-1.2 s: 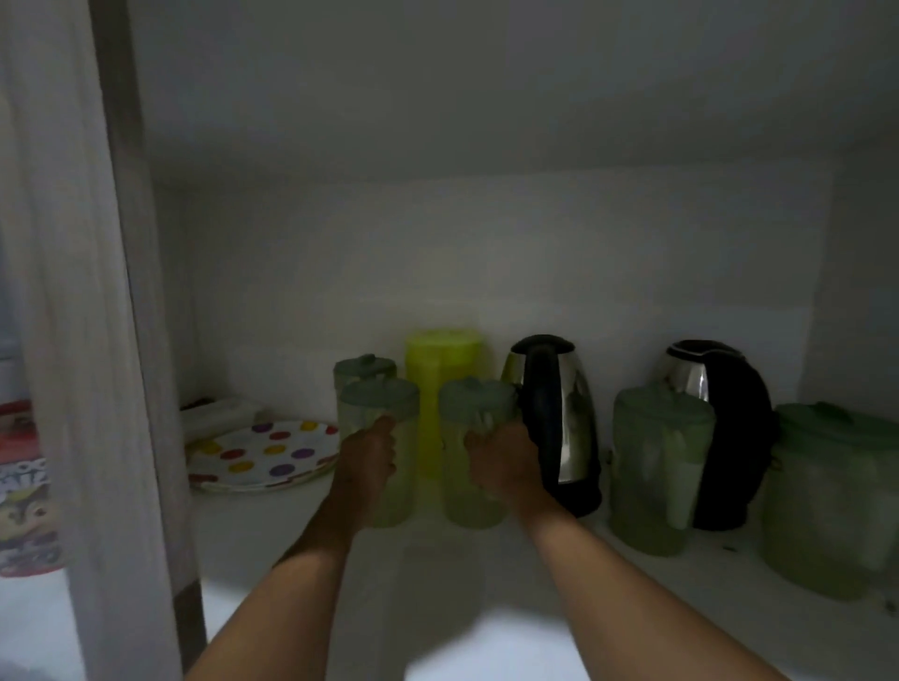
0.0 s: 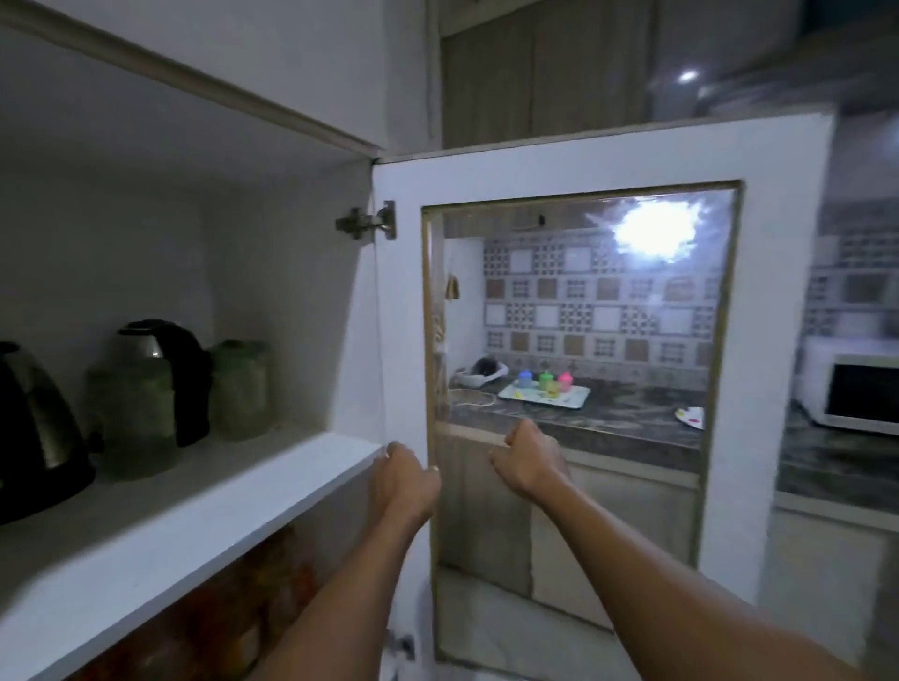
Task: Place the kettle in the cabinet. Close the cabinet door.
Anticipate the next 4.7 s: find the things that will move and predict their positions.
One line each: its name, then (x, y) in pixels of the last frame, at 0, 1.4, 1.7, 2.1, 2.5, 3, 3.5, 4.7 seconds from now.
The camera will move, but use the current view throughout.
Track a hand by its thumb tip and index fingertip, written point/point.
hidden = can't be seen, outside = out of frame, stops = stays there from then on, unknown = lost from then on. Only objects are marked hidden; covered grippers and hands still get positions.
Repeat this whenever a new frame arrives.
wood-framed glass cabinet door: (576, 414) (625, 396) (729, 425) (832, 426) (571, 522) (318, 413) (266, 388) (220, 412)
left hand: (430, 465)/(404, 454) (839, 393)/(758, 357) (865, 428)/(794, 390) outside/(878, 509) outside outside outside outside
right hand: (493, 450)/(510, 439) (802, 291)/(799, 308) (872, 308)/(860, 319) outside (424, 600)/(447, 422) outside outside outside

